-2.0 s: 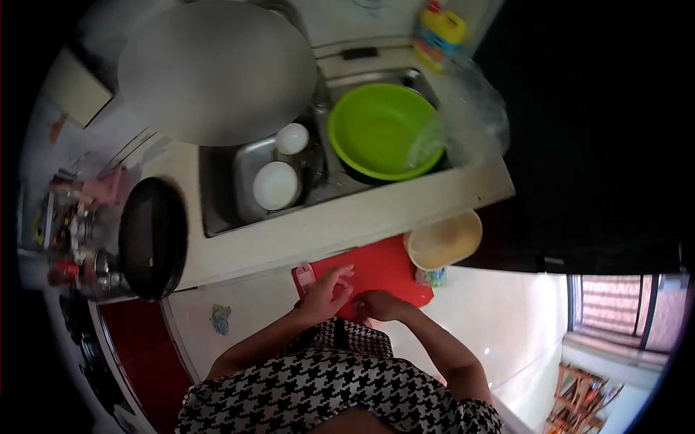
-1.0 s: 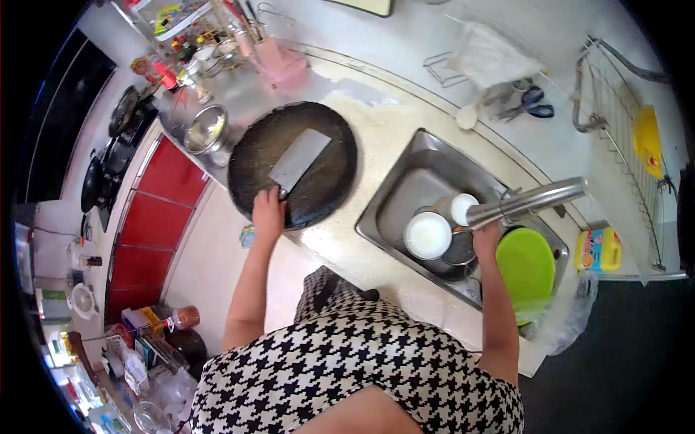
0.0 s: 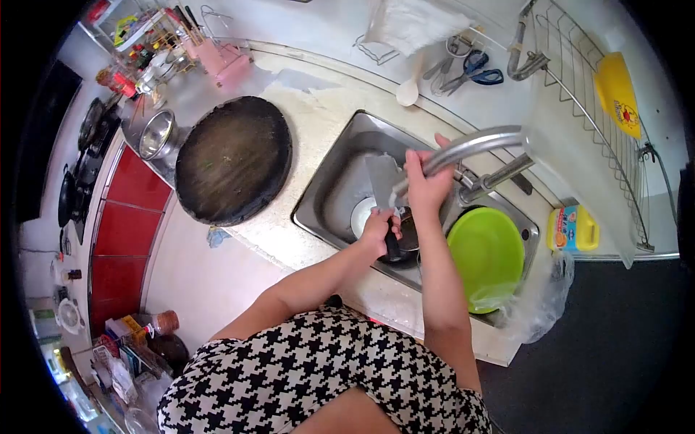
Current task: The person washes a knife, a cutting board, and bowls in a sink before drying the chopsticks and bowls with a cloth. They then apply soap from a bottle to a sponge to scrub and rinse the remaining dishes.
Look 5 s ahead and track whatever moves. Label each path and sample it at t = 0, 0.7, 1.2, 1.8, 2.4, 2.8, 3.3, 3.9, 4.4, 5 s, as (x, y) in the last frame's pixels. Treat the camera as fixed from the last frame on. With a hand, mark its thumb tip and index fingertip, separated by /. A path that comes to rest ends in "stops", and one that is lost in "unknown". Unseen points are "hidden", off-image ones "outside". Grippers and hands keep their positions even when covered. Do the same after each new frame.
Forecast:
steel cleaver with black handle: (386, 190) (377, 162) (357, 161) (360, 158) (376, 147) (385, 165) (339, 148) (197, 2) (178, 8) (176, 8)
curved steel faucet: (469, 145) (461, 116) (473, 129) (473, 129) (473, 129) (472, 121) (453, 119) stops
stainless steel mixing bowl: (157, 135) (157, 135) (157, 135) (157, 135) (157, 135) (157, 135) (157, 135) (157, 135) (157, 137) (172, 94)
clump of pale yellow food shreds: (165, 133) (165, 133) (165, 133) (165, 133) (165, 133) (165, 133) (165, 133) (165, 133) (159, 135) (171, 98)
left hand: (392, 207)/(389, 207) (365, 197)/(378, 170) (346, 198)/(356, 178) (346, 202)/(356, 184) (371, 174)/(369, 179) (389, 182)/(393, 186) (347, 172)/(350, 175) (161, 139)/(168, 139) (151, 152)/(155, 153) (163, 107)/(170, 107)
right hand: (409, 155)/(436, 139) (407, 122)/(407, 119) (387, 174)/(400, 156) (357, 183)/(361, 162) (422, 174)/(428, 164) (441, 166)/(451, 147) (402, 179)/(393, 196) (200, 24)/(214, 10) (180, 8)/outside outside

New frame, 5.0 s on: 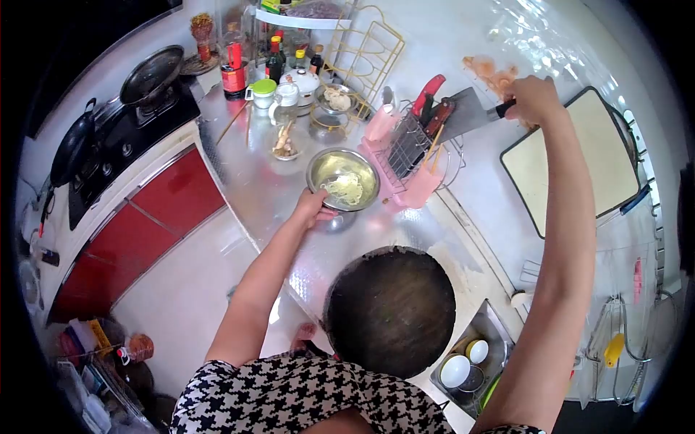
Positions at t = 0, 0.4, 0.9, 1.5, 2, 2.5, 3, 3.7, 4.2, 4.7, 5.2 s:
steel cleaver with black handle: (465, 113) (443, 130) (456, 132) stops
round dark wooden cutting board: (390, 311) (390, 311) (395, 314) (439, 344) (449, 351) (460, 361) (474, 368) (473, 368) (471, 366) stops
curved steel faucet: (555, 355) (555, 355) (555, 355) (555, 355) (555, 355) (550, 339) (558, 355) (548, 354) (544, 347) stops
stainless steel mixing bowl: (343, 180) (349, 164) (357, 166) stops
clump of pale yellow food shreds: (344, 189) (353, 171) (364, 175) stops
left hand: (326, 191)/(326, 191) (337, 179)/(331, 180) (373, 272)/(374, 251) (430, 333)/(429, 312) (442, 390)/(430, 381) (457, 397)/(449, 389) (472, 395)/(466, 387) (472, 397)/(467, 388) (468, 397)/(463, 385) (469, 398)/(463, 384) (464, 396)/(457, 384)
right hand: (515, 119)/(515, 107) (469, 110)/(469, 103) (468, 301)/(475, 294) (488, 360)/(489, 358) (497, 351)/(495, 346) (519, 340)/(528, 343) (526, 349)/(535, 339) (519, 364)/(516, 360) (468, 390)/(478, 373) (486, 359)/(490, 352) (480, 370)/(488, 357)

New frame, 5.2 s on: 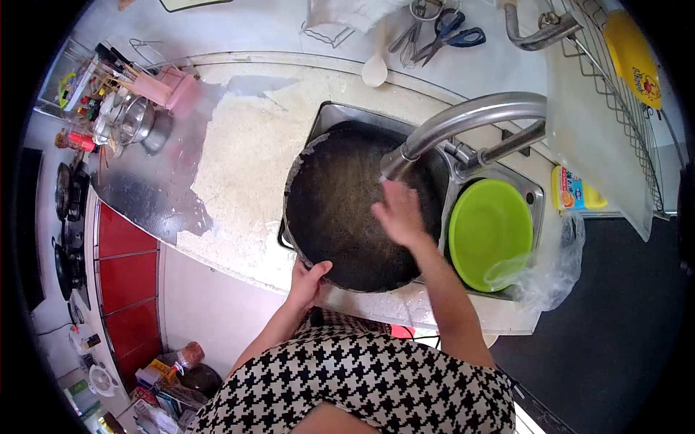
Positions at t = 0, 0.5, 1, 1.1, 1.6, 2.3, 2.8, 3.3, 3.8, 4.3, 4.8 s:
round dark wooden cutting board: (365, 206) (365, 204) (365, 206) (366, 207) (364, 207) (362, 210) (243, 224) (198, 209) (178, 165) hidden outside
left hand: (329, 263)/(323, 244) (331, 262)/(325, 242) (330, 264)/(326, 243) (330, 264)/(326, 243) (329, 262)/(323, 242) (318, 266)/(312, 246) (160, 242)/(174, 227) (128, 218)/(144, 216) (97, 178)/(112, 161) unknown
right hand: (377, 207)/(387, 182) (362, 259)/(369, 221) (395, 166)/(399, 161) (381, 151)/(363, 158) (437, 147)/(446, 125) (416, 172)/(438, 174) (318, 205)/(337, 209) (258, 181)/(266, 199) (244, 169)/(262, 169) (126, 61)/(143, 33) (122, 54)/(136, 31)

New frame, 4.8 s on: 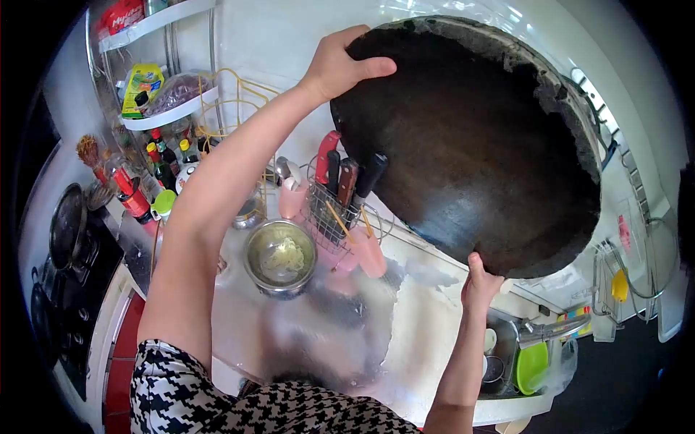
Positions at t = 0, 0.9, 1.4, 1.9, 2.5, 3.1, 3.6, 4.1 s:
round dark wooden cutting board: (469, 146) (373, 179) (366, 176) (358, 184) stops
stainless steel mixing bowl: (280, 256) (280, 256) (280, 256) (280, 256) (280, 256) (280, 256) (280, 256) (266, 249)
small glass bowl of ginger pieces: (204, 251) (204, 251) (204, 251) (213, 255) (232, 215) (233, 203) (238, 215) (238, 215)
clump of pale yellow food shreds: (286, 255) (286, 255) (286, 255) (286, 255) (286, 255) (286, 255) (286, 255) (271, 250)
left hand: (392, 65)/(379, 39) (324, 126)/(311, 116) (309, 131)/(294, 113) (205, 266)/(205, 264) (222, 225)/(228, 230) (234, 210)/(236, 216) (208, 277)/(203, 267) (159, 252)/(150, 245)
right hand: (471, 252)/(493, 241) (397, 247)/(412, 234) (398, 242)/(406, 233) (412, 315)/(420, 304) (405, 369)/(406, 364) (348, 377)/(352, 374) (307, 346)/(310, 344) (270, 271)/(268, 274)

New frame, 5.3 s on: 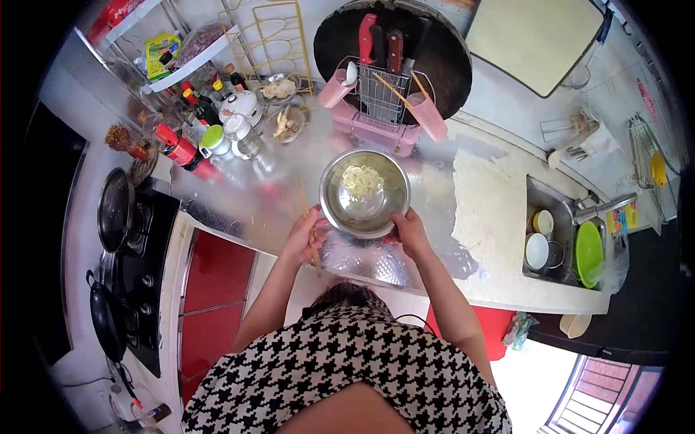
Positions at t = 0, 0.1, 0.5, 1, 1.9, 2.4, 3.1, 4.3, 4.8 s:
stainless steel mixing bowl: (365, 193) (360, 197) (421, 213) (506, 303) (551, 325) (570, 319) (574, 326) (531, 360) (552, 364)
pair of wooden chopsticks: (308, 226) (325, 247) (379, 224) (470, 286) (530, 313) (549, 307) (561, 317) (522, 356) (541, 357)
clump of pale yellow food shreds: (362, 181) (357, 184) (417, 199) (496, 275) (528, 317) (573, 318) (556, 317) (560, 357) (553, 363)
left hand: (316, 211)/(320, 211) (336, 213)/(336, 211) (394, 234)/(397, 220) (476, 304)/(481, 295) (536, 324)/(536, 320) (557, 318)/(556, 309) (564, 330)/(568, 311) (524, 361)/(523, 357) (545, 364)/(542, 361)
right hand: (391, 215)/(390, 209) (390, 217)/(390, 210) (421, 228)/(453, 207) (493, 288)/(508, 278) (534, 324)/(540, 317) (575, 323)/(581, 317) (562, 325)/(565, 318) (565, 354)/(564, 350) (557, 362)/(554, 357)

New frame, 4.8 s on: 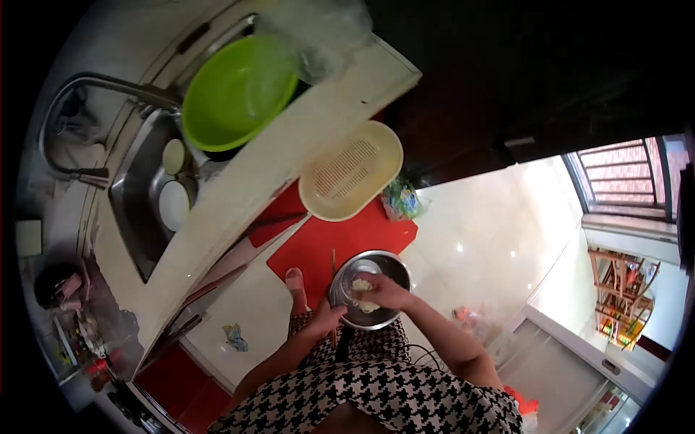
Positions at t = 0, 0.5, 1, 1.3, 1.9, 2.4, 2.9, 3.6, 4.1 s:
stainless steel mixing bowl: (370, 290) (256, 277) (179, 222) (161, 191) (115, 252) (95, 323) (92, 344) (111, 388) (114, 381)
pair of wooden chopsticks: (333, 295) (225, 299) (187, 293) (161, 255) (156, 314) (154, 392) (179, 427) (134, 404) (126, 393)
clump of pale yellow food shreds: (364, 294) (220, 285) (179, 238) (164, 212) (123, 250) (103, 328) (95, 344) (112, 387) (121, 383)
left hand: (348, 304)/(347, 295) (239, 310)/(241, 299) (176, 267)/(182, 257) (161, 239)/(164, 230) (129, 284)/(138, 283) (144, 388)/(147, 378) (173, 425)/(172, 419) (122, 399)/(124, 394) (123, 392)/(123, 389)
right hand: (356, 297)/(352, 284) (210, 295)/(206, 276) (184, 251)/(173, 234) (173, 209)/(162, 201) (133, 253)/(132, 255) (111, 328)/(106, 328) (98, 342)/(96, 340) (116, 388)/(115, 390) (124, 385)/(116, 378)

